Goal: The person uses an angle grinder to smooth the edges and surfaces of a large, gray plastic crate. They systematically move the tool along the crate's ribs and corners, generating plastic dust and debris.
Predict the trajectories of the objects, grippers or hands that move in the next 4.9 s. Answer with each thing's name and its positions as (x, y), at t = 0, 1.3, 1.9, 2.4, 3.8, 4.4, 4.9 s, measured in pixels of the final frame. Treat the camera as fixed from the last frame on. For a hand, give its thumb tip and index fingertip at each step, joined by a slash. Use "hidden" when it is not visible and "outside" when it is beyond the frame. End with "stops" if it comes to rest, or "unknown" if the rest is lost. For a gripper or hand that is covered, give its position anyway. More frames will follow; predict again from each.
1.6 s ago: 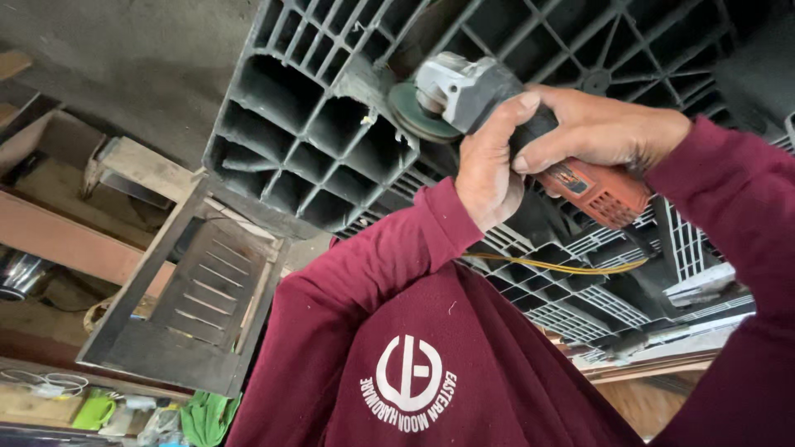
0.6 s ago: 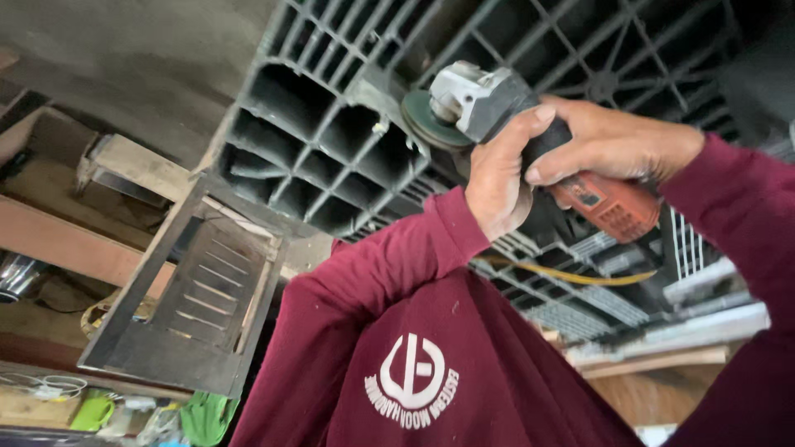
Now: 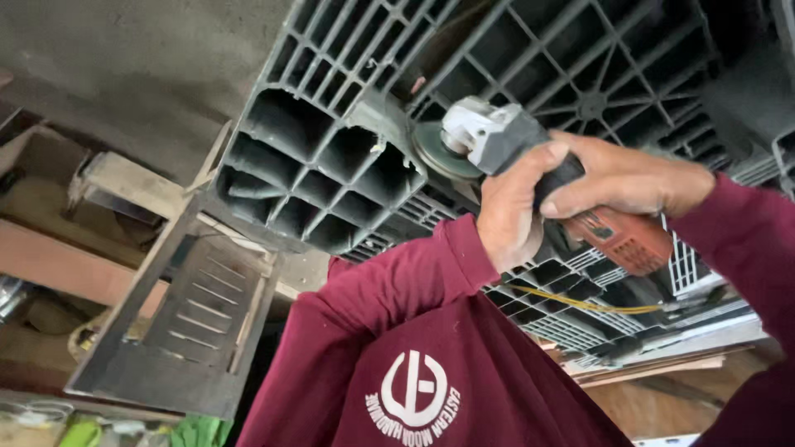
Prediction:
orange and gray angle grinder: (537, 171) (520, 148) (499, 135) (505, 144) (364, 176) (399, 194) (423, 173)
large gray plastic pallet crate: (565, 180) (565, 180) (565, 180) (565, 180) (434, 219) (458, 169) outside
left hand: (547, 141)/(559, 134) (536, 124)/(541, 117) (516, 118)/(522, 109) (519, 136)/(522, 122) (246, 110)/(235, 78) outside/(240, 19) outside
right hand: (547, 197)/(530, 160) (529, 187)/(504, 140) (515, 183)/(480, 119) (516, 195)/(499, 145) (357, 215)/(347, 157) (372, 240)/(352, 188) (396, 212)/(372, 157)

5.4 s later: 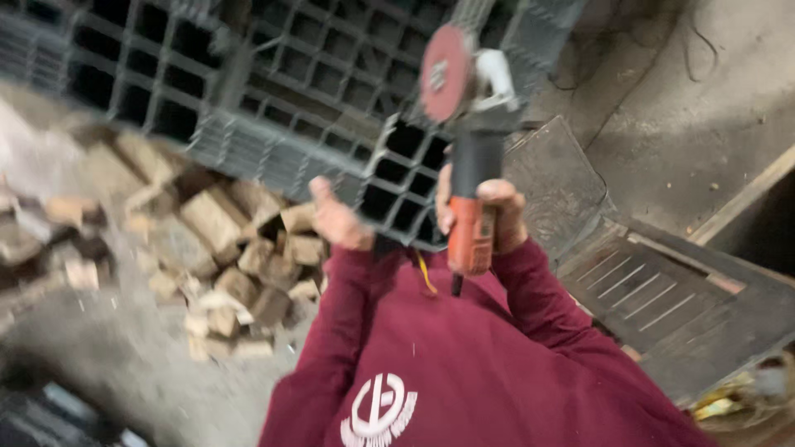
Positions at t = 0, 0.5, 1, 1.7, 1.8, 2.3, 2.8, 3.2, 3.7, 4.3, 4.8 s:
orange and gray angle grinder: (476, 149) (478, 122) (470, 118) (478, 98) (460, 111) (463, 101) (450, 111) (463, 102) (465, 102) (464, 105) (465, 111)
large gray plastic pallet crate: (298, 87) (356, 77) (391, 95) (460, 131) (460, 131) (460, 131) (416, 124) (387, 86) (399, 73) (423, 64) (405, 34)
left hand: (321, 191)/(321, 181) (416, 167)/(428, 203) unknown
right hand: (489, 193)/(448, 189) (488, 163)/(455, 128) (486, 142)/(446, 114) (489, 108)/(453, 89) (486, 102)/(445, 105) (468, 117)/(437, 113) (453, 134)/(430, 129) (461, 141)/(437, 137) (467, 138)/(436, 139) (461, 148)/(433, 152) (462, 147)/(440, 142)

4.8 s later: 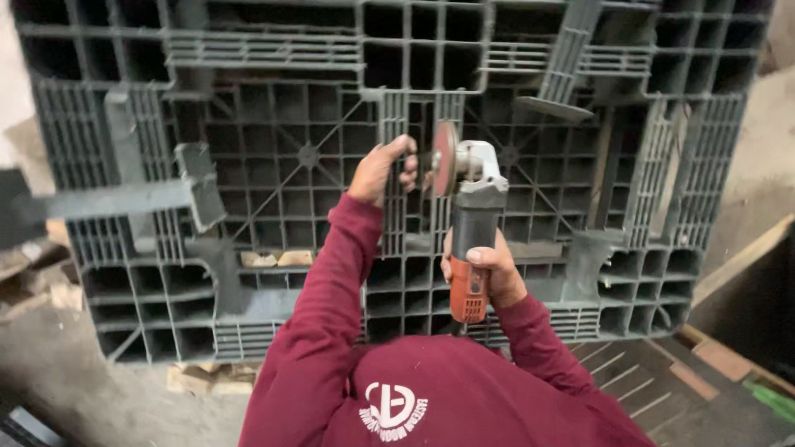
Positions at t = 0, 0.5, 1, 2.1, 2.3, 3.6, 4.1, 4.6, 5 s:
orange and gray angle grinder: (475, 221) (499, 213) (506, 210) (458, 186) (451, 183) (380, 246) (363, 235) (385, 222) (375, 243)
large gray plastic pallet crate: (416, 155) (404, 141) (376, 132) (328, 210) (328, 210) hidden hidden (339, 286) (413, 246)
left hand: (402, 138)/(410, 151) (378, 131)/(389, 139) (357, 119)/(369, 127) (356, 59)/(334, 50) (338, 200)/(314, 189) unknown
right hand: (475, 255)/(453, 245) (502, 239)/(477, 230) (513, 238)/(484, 227) (482, 220)/(449, 203) (470, 215)/(439, 196) (401, 269)/(374, 251) (378, 251)/(352, 236) (400, 232)/(375, 221) (381, 255)/(363, 238)

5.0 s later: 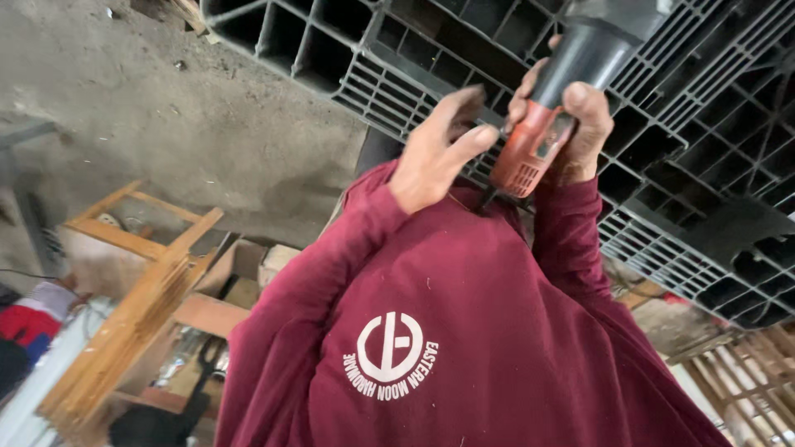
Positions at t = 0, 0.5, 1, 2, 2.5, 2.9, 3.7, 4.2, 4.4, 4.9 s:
orange and gray angle grinder: (578, 68) (528, 92) (552, 29) (548, 20) (489, 2) outside outside outside outside outside
left hand: (491, 130)/(477, 87) (531, 108)/(524, 59) (491, 162)/(530, 133) (505, 112)/(478, 61) (516, 2)/outside outside outside outside outside outside
right hand: (580, 91)/(557, 43) (513, 128)/(531, 59) (554, 57)/(528, 31) (522, 62)/(533, 18) (487, 58)/outside (492, 71)/outside outside outside outside outside

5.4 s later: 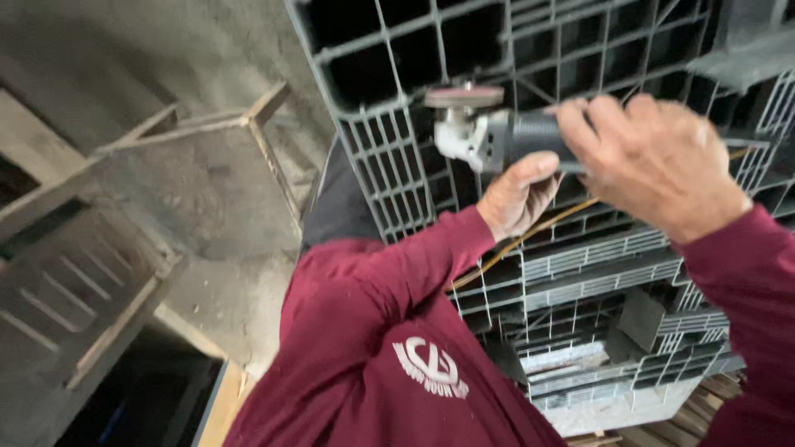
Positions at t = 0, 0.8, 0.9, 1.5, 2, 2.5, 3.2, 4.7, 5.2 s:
orange and gray angle grinder: (540, 139) (556, 120) (556, 130) (560, 115) (558, 113) (557, 110) (538, 107) (550, 101) (527, 127)
left hand: (551, 156)/(556, 147) (561, 143)/(569, 124) (561, 143)/(569, 123) (571, 134)/(576, 120) (570, 132)/(572, 119) (572, 127)/(577, 112) (546, 123)/(554, 103) (566, 121)/(572, 107) (541, 132)/(550, 118)
right hand: (591, 141)/(581, 107) (603, 142)/(599, 101) (599, 147)/(599, 105) (596, 138)/(614, 102) (595, 135)/(610, 91) (594, 131)/(604, 84) (589, 113)/(580, 74) (586, 119)/(591, 65) (576, 142)/(560, 92)

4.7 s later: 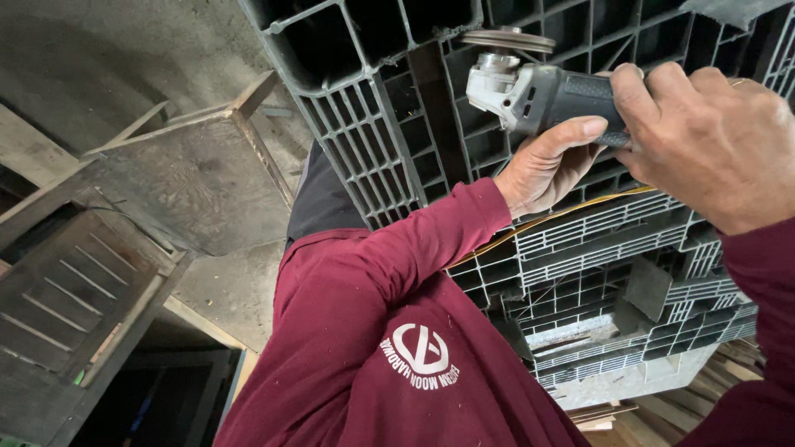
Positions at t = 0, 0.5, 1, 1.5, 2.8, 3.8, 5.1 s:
orange and gray angle grinder: (581, 106) (552, 129) (562, 125) (559, 120) (580, 106) (582, 105) (586, 103)
left hand: (594, 127)/(599, 112) (566, 137)/(575, 121) (576, 143)/(579, 121) (572, 134)/(576, 114) (588, 127)/(594, 116) (591, 127)/(599, 113) (597, 130)/(603, 115)
right hand: (619, 129)/(637, 73) (602, 150)/(594, 97) (609, 148)/(609, 88) (601, 143)/(607, 87) (614, 132)/(628, 84) (621, 128)/(633, 86) (620, 123)/(640, 81)

